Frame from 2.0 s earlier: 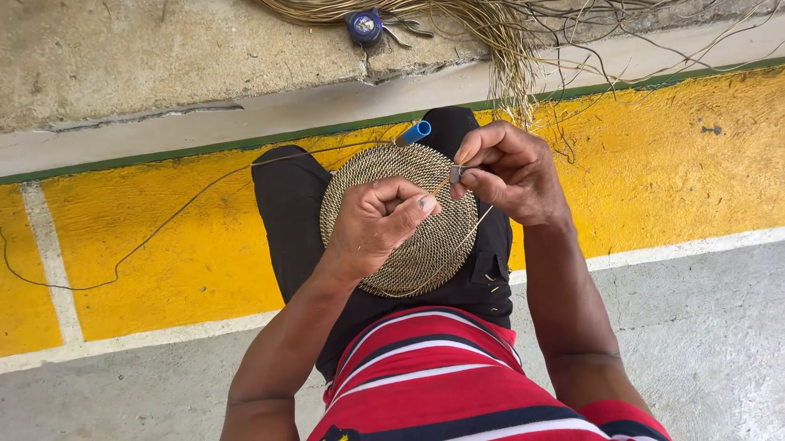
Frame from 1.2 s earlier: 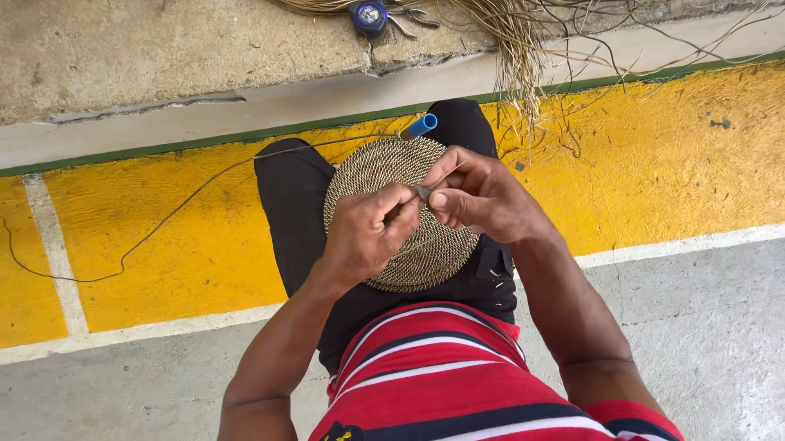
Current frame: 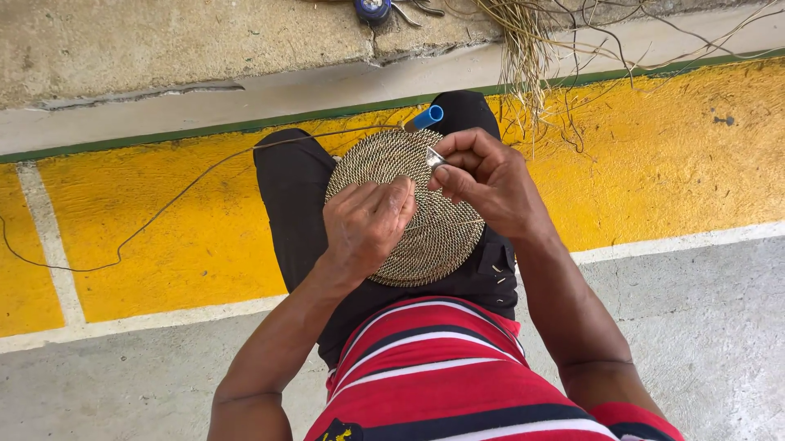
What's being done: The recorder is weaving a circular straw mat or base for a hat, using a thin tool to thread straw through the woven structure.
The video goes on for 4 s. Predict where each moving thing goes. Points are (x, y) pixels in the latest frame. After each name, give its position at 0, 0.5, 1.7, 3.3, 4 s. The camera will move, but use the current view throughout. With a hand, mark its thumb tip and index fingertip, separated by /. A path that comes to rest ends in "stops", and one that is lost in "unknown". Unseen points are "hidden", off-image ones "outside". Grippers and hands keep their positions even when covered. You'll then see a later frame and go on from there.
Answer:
small wooden-handled knife: (438, 160) (444, 165) (506, 50) hidden hidden
long pale straw strand: (415, 186) (415, 200) (372, 185) (370, 144) (485, 214)
left hand: (414, 190)/(407, 177) (408, 191)/(403, 178) (358, 216)/(360, 225) (353, 164)/(355, 167) (374, 84)/(370, 81)
right hand: (443, 167)/(440, 146) (452, 173)/(443, 152) (497, 19)/(496, 13) unknown

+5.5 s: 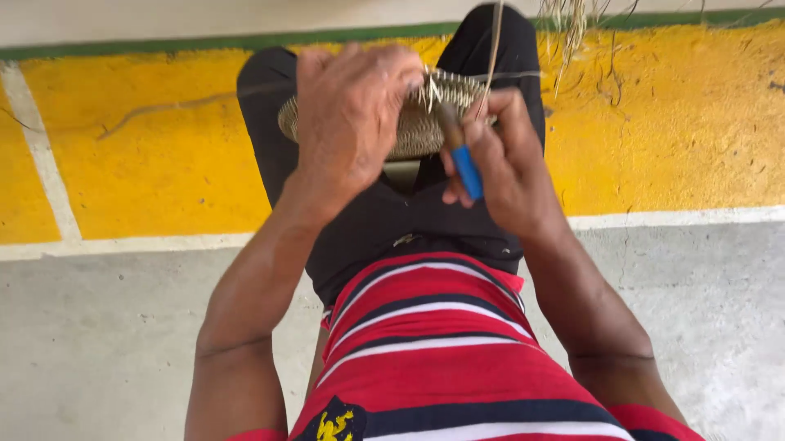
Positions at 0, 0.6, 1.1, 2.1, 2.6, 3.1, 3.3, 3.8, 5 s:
round woven straw mat: (399, 116) (394, 83) (380, 109) (386, 131) (383, 121) (380, 119) (381, 118) (374, 116) (382, 123)
blue-handled awl: (459, 153) (439, 240) stops
long pale straw strand: (492, 61) (459, 78) (431, 92) (440, 137) (429, 105) (417, 67) (411, 49) outside (443, 46)
left hand: (420, 72)/(418, 70) (408, 47)/(405, 46) (401, 73)/(396, 64) (426, 123)/(402, 92) (418, 118)/(415, 96) (416, 109)/(416, 86) (414, 112)/(412, 83) (416, 111)/(409, 73) (399, 114)/(415, 95)
right hand: (476, 126)/(475, 124) (529, 174)/(536, 169) (434, 105)/(448, 102) (447, 86)/(434, 87) unknown

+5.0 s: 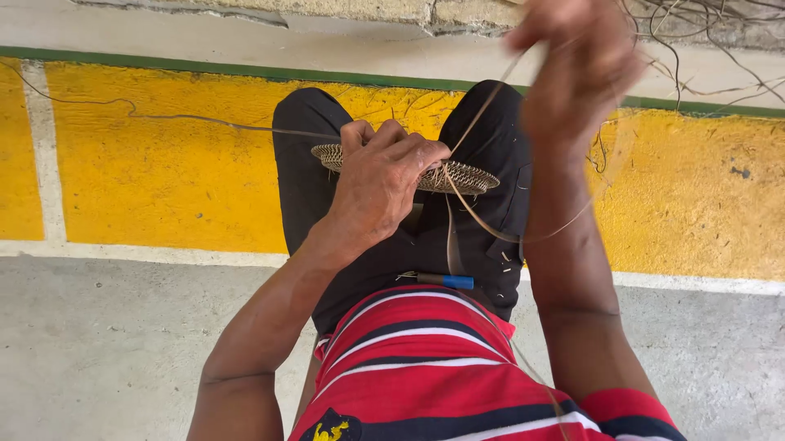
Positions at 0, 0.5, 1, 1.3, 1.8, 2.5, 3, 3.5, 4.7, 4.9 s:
long pale straw strand: (478, 116) (484, 111) (466, 218) (487, 112) (518, 128) (531, 171) (471, 219) (502, 238) (497, 200) (496, 200)
left hand: (428, 165)/(446, 152) (430, 169)/(446, 157) (427, 163)/(448, 149) (422, 166)/(448, 151) (426, 166)/(451, 150) (426, 170)/(453, 150) (427, 171)/(458, 157) (433, 161)/(460, 148) (429, 139)/(461, 117) (427, 142)/(459, 117)
right hand: (521, 37)/(509, 48) (537, 21)/(522, 37) (479, 97)/(465, 92) (566, 3)/(533, 13) (718, 33)/(663, 23) (670, 129)/(614, 106) (451, 139)/(449, 134) (468, 101)/(455, 97) (506, 161)/(522, 159) (502, 160)/(516, 160)

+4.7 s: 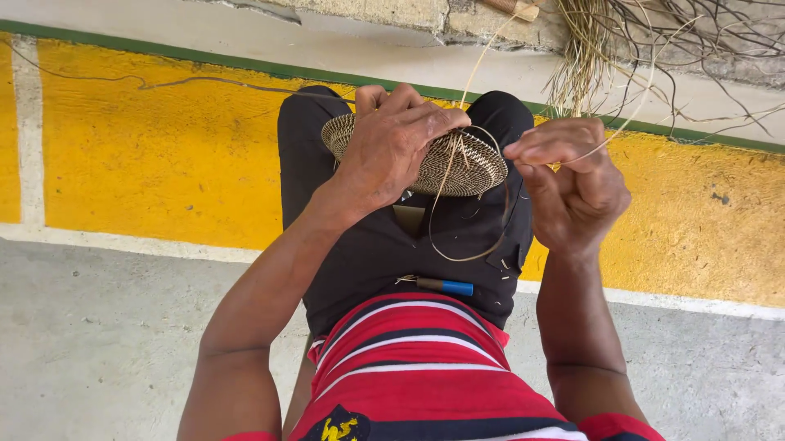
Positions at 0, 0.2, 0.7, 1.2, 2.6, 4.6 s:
long pale straw strand: (503, 196) (502, 197) (513, 173) (511, 180) (441, 99) hidden
left hand: (435, 136)/(468, 115) (433, 139)/(467, 114) (432, 135)/(465, 114) (438, 147)/(469, 131) (436, 149)/(461, 140) (440, 138)/(467, 119)
right hand: (513, 158)/(530, 157) (509, 157)/(524, 158) (466, 158)/(474, 158) (523, 83)/(508, 83) (444, 4)/(468, 46) unknown

